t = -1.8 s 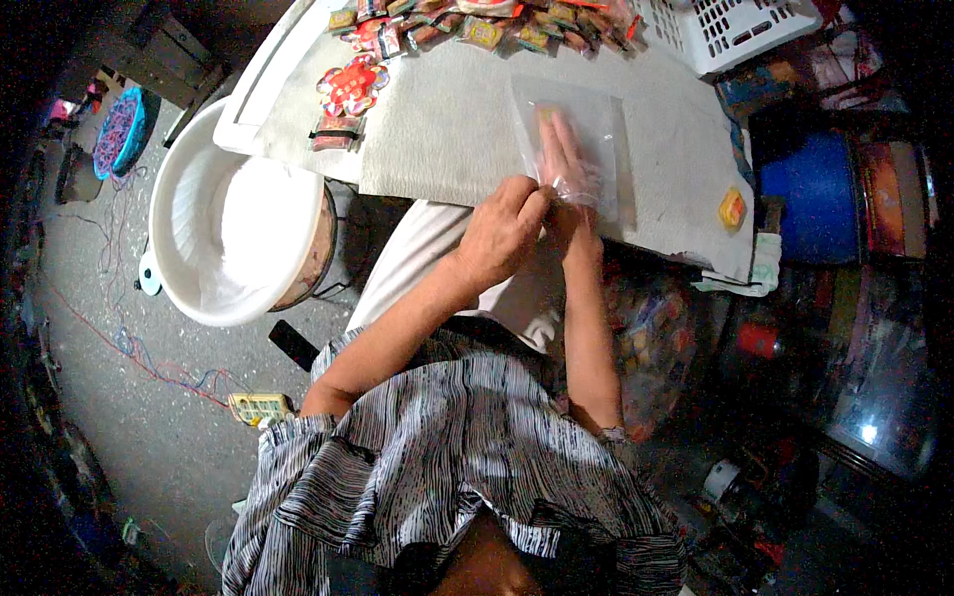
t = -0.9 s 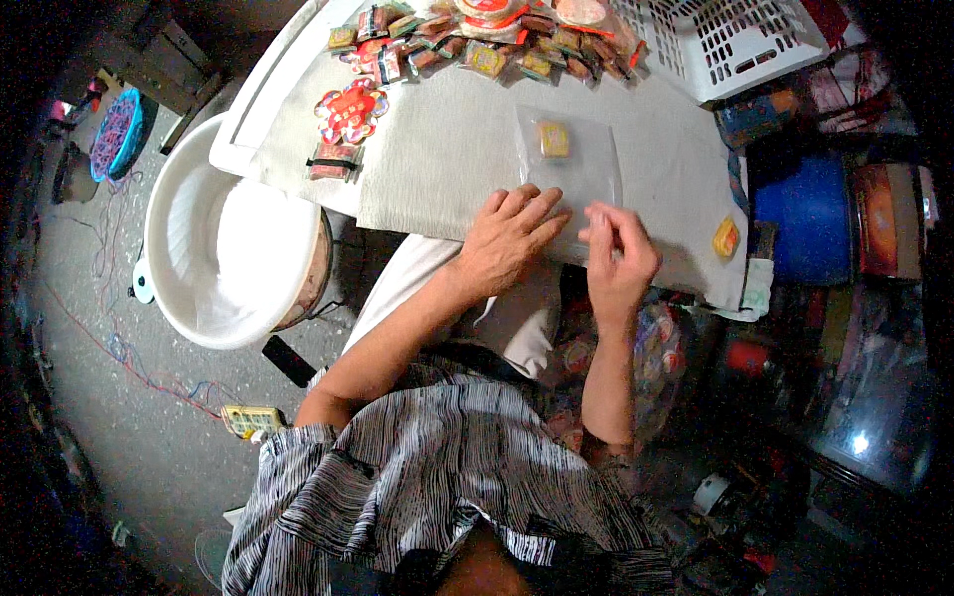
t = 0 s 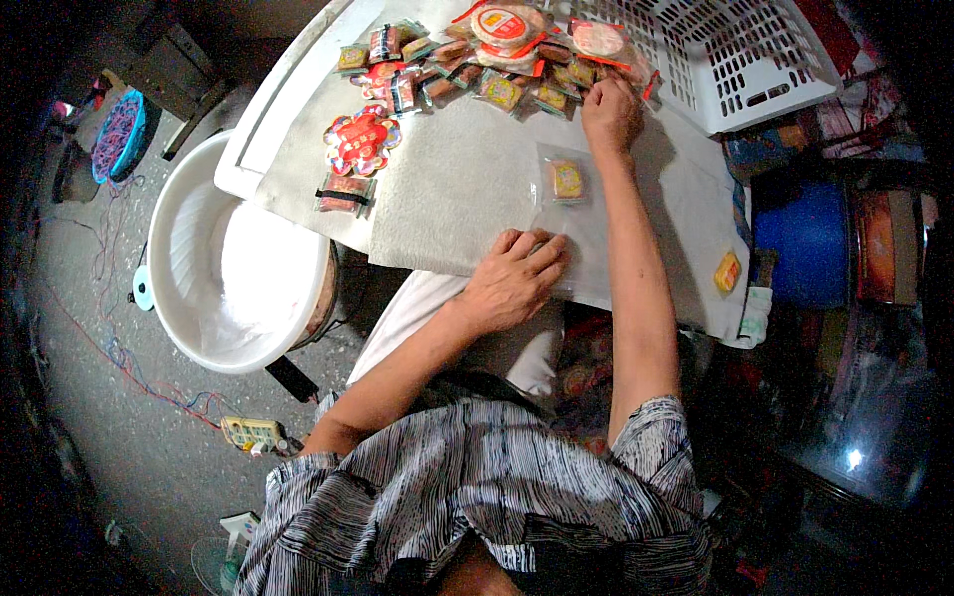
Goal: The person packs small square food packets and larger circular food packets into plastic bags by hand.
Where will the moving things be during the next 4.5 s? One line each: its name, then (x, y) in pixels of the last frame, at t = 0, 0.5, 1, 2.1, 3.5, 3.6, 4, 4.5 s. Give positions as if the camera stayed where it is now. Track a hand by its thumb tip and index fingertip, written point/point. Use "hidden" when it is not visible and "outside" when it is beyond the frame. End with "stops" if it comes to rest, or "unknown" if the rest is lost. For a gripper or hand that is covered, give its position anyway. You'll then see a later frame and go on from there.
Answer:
small square yellow food packet: (584, 74) (599, 221) (577, 299) (575, 244) (596, 214) (595, 216) (594, 214) (595, 200)
left hand: (545, 296)/(562, 260) (541, 281)/(558, 252) (547, 276)/(552, 264) (551, 285)/(563, 265) (567, 203)/(573, 181) (568, 204)/(572, 182) (563, 245)/(566, 213) (554, 237)/(549, 211)
right hand: (595, 83)/(598, 83) (628, 237)/(631, 230) (600, 318)/(604, 314) (568, 311)/(576, 289) (549, 253)/(568, 232) (548, 250)/(568, 229) (570, 272)/(584, 250) (570, 258)/(582, 233)

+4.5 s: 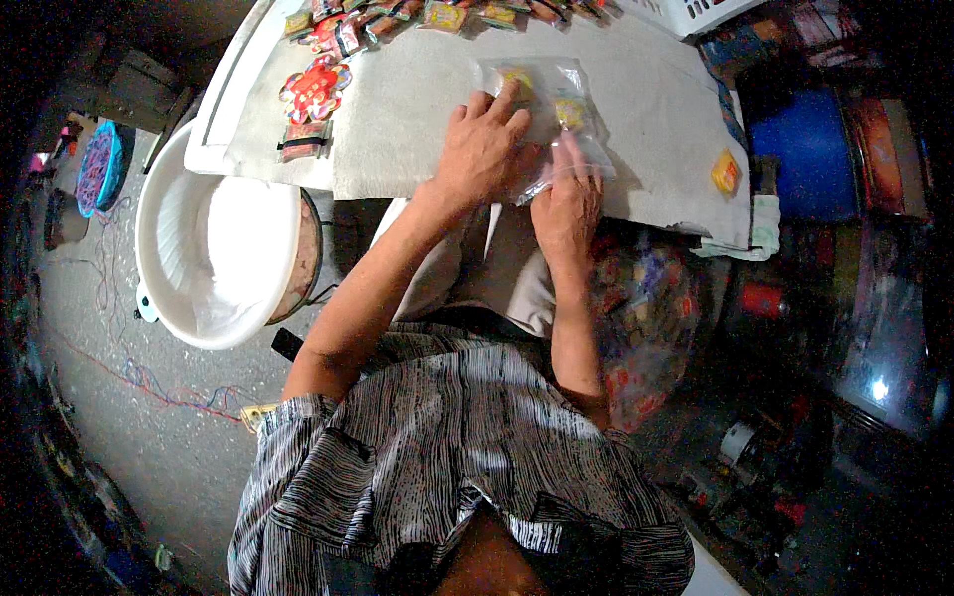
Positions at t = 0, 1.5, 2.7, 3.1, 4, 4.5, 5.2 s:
small square yellow food packet: (569, 112) (565, 93) (553, 82) stops
small square yellow food packet: hidden hidden (514, 0) outside (576, 212) (571, 172) (569, 136)
left hand: (528, 149)/(517, 123) (526, 200)/(529, 185) (530, 207)/(528, 191) (529, 218)/(536, 191) (524, 188)/(531, 173) (525, 203)/(537, 181) (536, 202)/(537, 185)
right hand: (549, 169)/(557, 142) (565, 141)/(564, 120) (540, 25)/(549, 30) (529, 10)/(530, 16) (601, 232)/(600, 234) (592, 194)/(589, 198) (553, 214)/(560, 173)

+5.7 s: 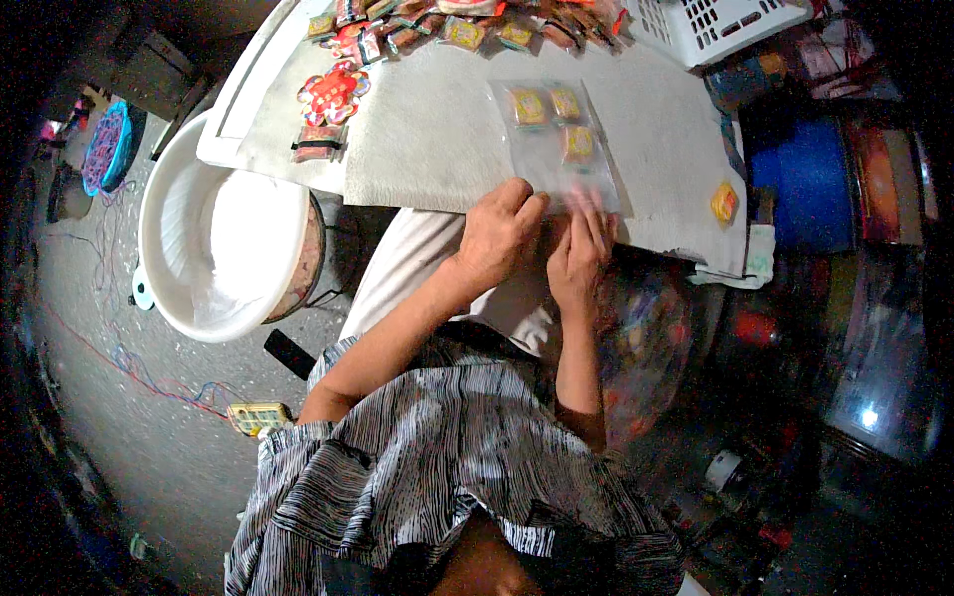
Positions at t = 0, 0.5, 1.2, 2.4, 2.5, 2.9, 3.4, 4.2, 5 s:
clear plastic bag: (555, 145) (545, 146) (536, 145) (554, 149) (552, 149) (551, 148) (552, 146) (553, 152) (551, 234)
small square yellow food packet: (528, 106) (528, 106) (528, 106) (528, 106) (528, 106) (528, 106) (528, 106) (528, 111) (526, 205)
small square yellow food packet: (565, 104) (565, 104) (565, 104) (565, 104) (565, 104) (565, 104) (565, 104) (565, 107) (565, 184)
small square yellow food packet: (578, 145) (578, 145) (578, 145) (578, 145) (578, 145) (578, 145) (578, 145) (577, 144) (559, 213)
small square yellow food packet: (516, 34) (516, 34) (514, 36) (574, 226) (567, 231) (564, 204) (555, 187) (549, 163) (552, 254)
left hand: (537, 221)/(539, 207) (537, 227)/(540, 208) (539, 231)/(543, 213) (535, 216)/(542, 196) (535, 215)/(541, 196) (543, 225)/(547, 202) (544, 228)/(546, 205) (537, 236)/(546, 207) (536, 323)/(568, 307)
right hand: (567, 224)/(570, 197) (580, 119)/(584, 108) (504, 33)/(542, 36) (561, 239)/(583, 226) (557, 242)/(579, 225) (554, 218)/(582, 197) (555, 225)/(566, 197) (575, 230)/(580, 212) (581, 245)/(549, 227)

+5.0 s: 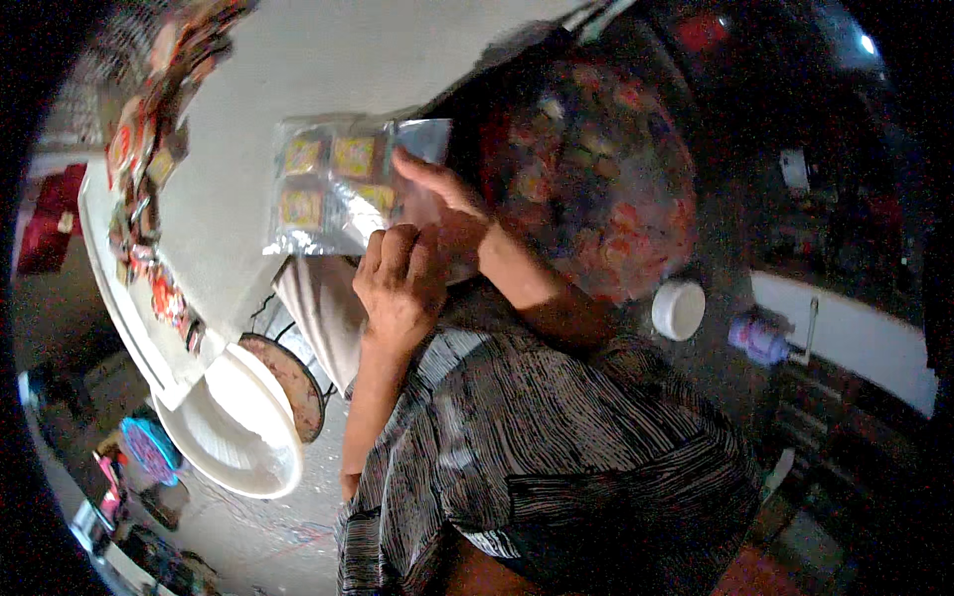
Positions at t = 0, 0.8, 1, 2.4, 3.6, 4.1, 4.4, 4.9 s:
clear plastic bag: (355, 186) (512, 184) (601, 165) hidden hidden hidden hidden hidden
small square yellow food packet: (300, 207) (467, 192) hidden hidden hidden hidden hidden hidden
small square yellow food packet: (303, 153) (475, 141) hidden hidden hidden hidden hidden hidden
small square yellow food packet: (353, 156) (522, 152) (604, 135) hidden hidden hidden hidden hidden
small square yellow food packet: (370, 203) (527, 203) (599, 173) hidden hidden hidden hidden hidden
clear plastic bag: hidden hidden hidden hidden (278, 372) (227, 406) (192, 339) (244, 189)
left hand: (430, 261)/(429, 225) (460, 265)/(461, 235) (462, 266)/(462, 238) (424, 270)/(407, 259) (261, 370)/(262, 373) (228, 413)/(235, 413) (225, 334)/(222, 340) (309, 220)/(282, 217)
right hand: (397, 155)/(363, 173) (563, 164)/(532, 162) (647, 155)/(615, 141) (604, 106)/(610, 97) (335, 69)/(325, 42) (335, 75)/(331, 48) (285, 225)/(276, 199) (325, 179)/(327, 187)

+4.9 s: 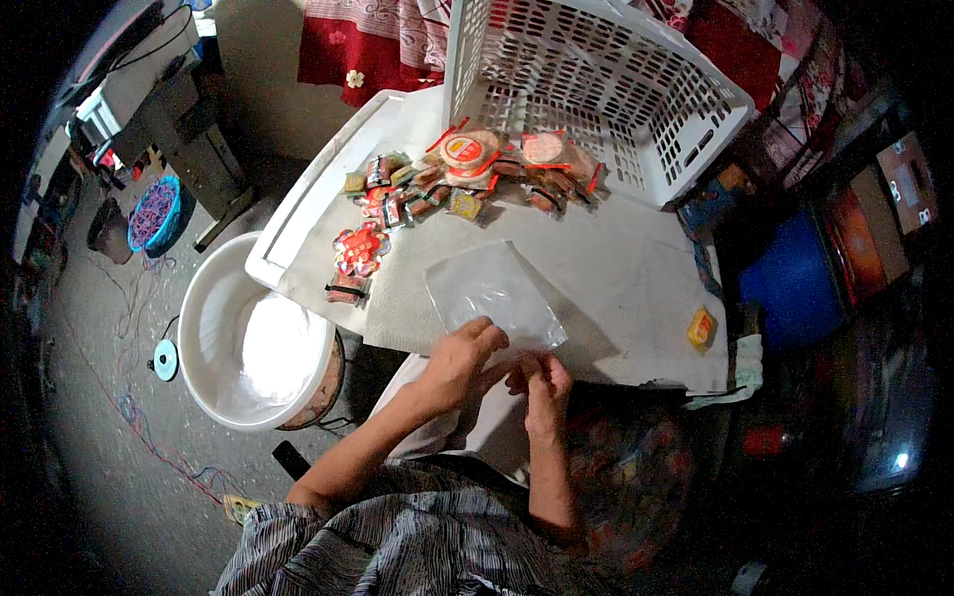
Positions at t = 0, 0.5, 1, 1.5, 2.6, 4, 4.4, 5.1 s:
clear plastic bag: (495, 301) (490, 301) (490, 299) (500, 306) (527, 285) (531, 293) (532, 298) (543, 308)
round cracker packet with red ends: (543, 148) (543, 148) (543, 148) (543, 148) (543, 148) (554, 378) (553, 394) (538, 305)
left hand: (507, 366)/(499, 346) (501, 373)/(500, 361) (490, 362)/(486, 350) (490, 366)/(499, 351) (498, 343)/(505, 323) (515, 349)/(509, 344) (513, 349)/(516, 339) (530, 379)/(546, 356)
right hand: (527, 355)/(519, 358) (519, 364)/(515, 363) (519, 365)/(513, 363) (538, 353)/(553, 341) (576, 271)/(586, 270) (601, 373)/(599, 377) (598, 388)/(595, 393) (581, 358)/(579, 345)

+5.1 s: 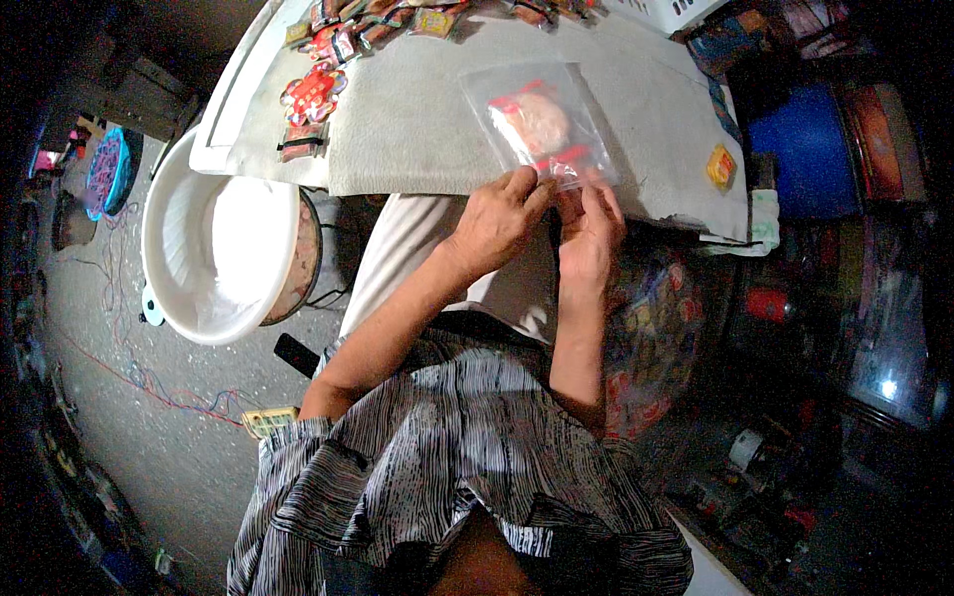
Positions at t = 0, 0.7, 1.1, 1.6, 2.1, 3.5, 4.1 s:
clear plastic bag: (543, 127) (526, 113) (532, 121) (538, 122) (545, 123) (539, 118) (537, 125)
round cracker packet with red ends: (537, 124) (510, 92) (512, 91) (517, 90) (527, 90) (519, 93) (519, 93)
round cracker packet with red ends: hidden outside outside outside outside (636, 144) (654, 181)
left hand: (535, 211)/(552, 183) (525, 204)/(533, 178) (515, 196)/(518, 149) (518, 201)/(519, 151) (518, 204)/(523, 154) (506, 185)/(507, 177) (515, 188)/(515, 183)
right hand: (592, 185)/(588, 171) (590, 153)/(534, 130) (622, 183)/(596, 191) (614, 31)/(609, 40) outside/(597, 9) (623, 170)/(658, 143) (671, 213)/(667, 213)

